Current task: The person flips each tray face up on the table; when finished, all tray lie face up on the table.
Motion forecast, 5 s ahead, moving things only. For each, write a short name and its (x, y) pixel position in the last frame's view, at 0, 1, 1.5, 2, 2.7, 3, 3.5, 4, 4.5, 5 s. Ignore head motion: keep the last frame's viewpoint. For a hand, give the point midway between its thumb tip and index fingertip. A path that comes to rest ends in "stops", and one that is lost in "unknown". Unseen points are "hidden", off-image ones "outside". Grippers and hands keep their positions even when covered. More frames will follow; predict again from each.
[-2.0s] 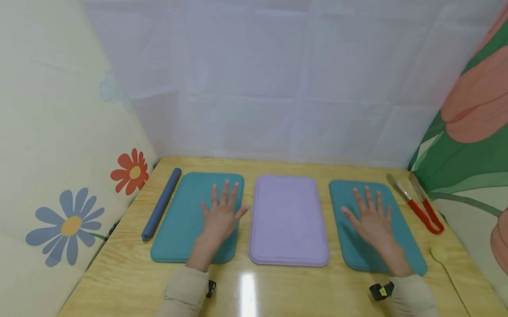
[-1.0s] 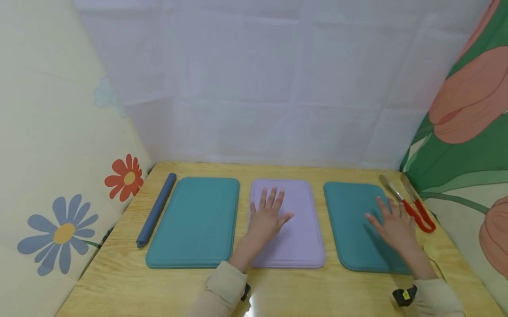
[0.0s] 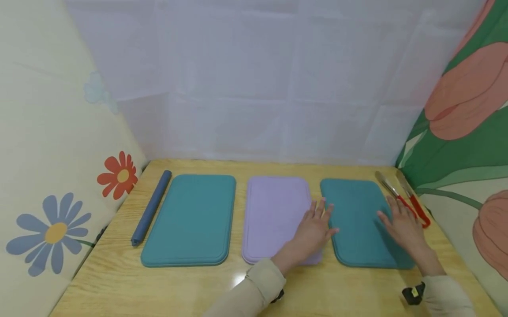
left hand: (317, 215) (329, 227) (326, 228) (327, 230) (328, 230) (328, 230) (326, 229) (325, 229) (327, 232) (353, 248)
right hand: (364, 203) (369, 206) (368, 212) (367, 213) (368, 211) (372, 208) (376, 208) (383, 206) (381, 210) (381, 199)

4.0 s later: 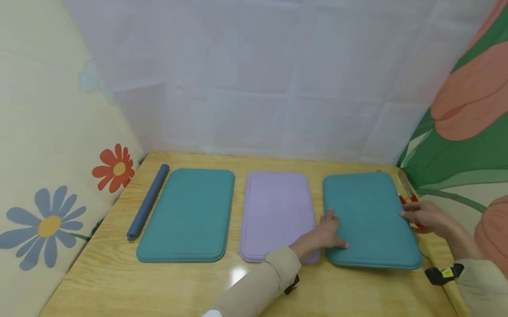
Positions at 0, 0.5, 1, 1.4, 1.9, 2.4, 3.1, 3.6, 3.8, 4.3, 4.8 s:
teal plastic tray: (367, 217) (368, 218) (368, 213) (367, 212) (366, 206) (364, 204) (359, 201) (353, 199) (350, 199) (343, 201) (342, 211)
left hand: (324, 228) (326, 231) (352, 248) (356, 251) (357, 241) (358, 235) (356, 227) (350, 219) (344, 215) (333, 213) (312, 215)
right hand: (384, 207) (382, 210) (382, 199) (379, 194) (374, 184) (367, 176) (353, 172) (339, 171) (334, 170) (320, 173) (344, 194)

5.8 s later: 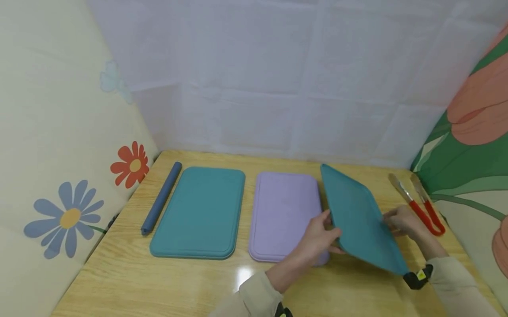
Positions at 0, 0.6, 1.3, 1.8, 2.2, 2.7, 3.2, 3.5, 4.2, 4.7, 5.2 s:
teal plastic tray: (358, 218) (364, 226) (370, 229) (371, 228) (371, 227) (370, 225) (369, 222) (369, 222) (371, 221) stops
left hand: (325, 220) (321, 220) (319, 221) (319, 221) (317, 222) stops
right hand: (365, 217) (372, 224) (380, 227) (381, 224) (382, 222) (383, 220) (382, 217) (382, 216) (384, 214) (371, 203) (349, 198)

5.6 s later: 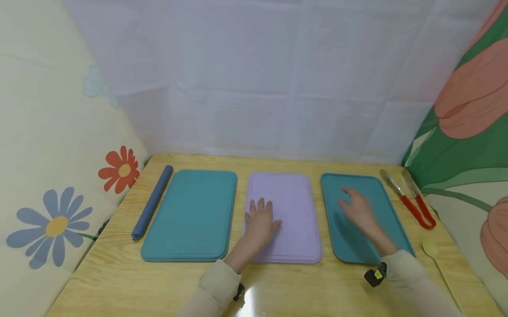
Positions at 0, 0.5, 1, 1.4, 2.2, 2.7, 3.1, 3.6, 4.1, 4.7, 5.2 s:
lavender plastic tray: (281, 217) (281, 217) (281, 217) (281, 217) (282, 215) (282, 216) (282, 216) (282, 213) (281, 210) (280, 207) (280, 206)
left hand: (260, 211) (250, 216) (246, 213) (245, 212) (245, 211) (244, 211) (244, 212) (254, 223) (270, 237) (276, 242) (279, 240)
right hand: (323, 193) (298, 196) (293, 205) (291, 208) (297, 200) (299, 199) (298, 198) (297, 193) (295, 187) (292, 183) (290, 178)

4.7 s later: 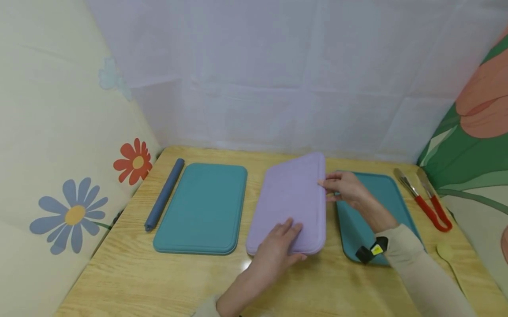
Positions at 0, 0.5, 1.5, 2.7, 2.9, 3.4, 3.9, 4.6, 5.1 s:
lavender plastic tray: (291, 204) (291, 203) (291, 198) (287, 192) (285, 192) (284, 190) (282, 193) (282, 199) (282, 205)
left hand: (286, 239) (289, 237) (287, 232) (281, 222) (277, 219) (269, 208) (260, 204) (251, 203) (244, 199)
right hand: (302, 180) (301, 175) (295, 166) (282, 189) (275, 197) (272, 201) (275, 200) (284, 209) (287, 209)

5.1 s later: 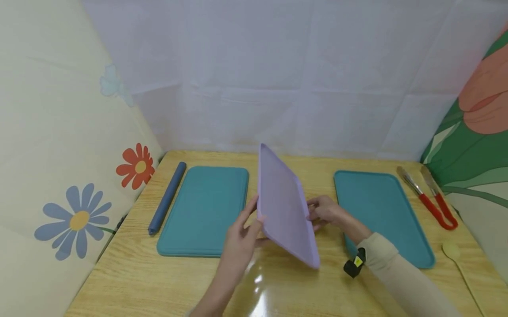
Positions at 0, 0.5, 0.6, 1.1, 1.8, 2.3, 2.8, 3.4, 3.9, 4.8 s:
lavender plastic tray: (284, 206) (285, 214) (285, 215) (290, 216) (291, 216) stops
left hand: (246, 202) (238, 199) (237, 200) (239, 207) (240, 216) (238, 219) (238, 217) (240, 213) (239, 214) (207, 195)
right hand: (290, 210) (294, 212) (296, 212) (304, 211) (308, 205) (309, 204) (308, 203) (309, 200) (309, 201) (269, 192)

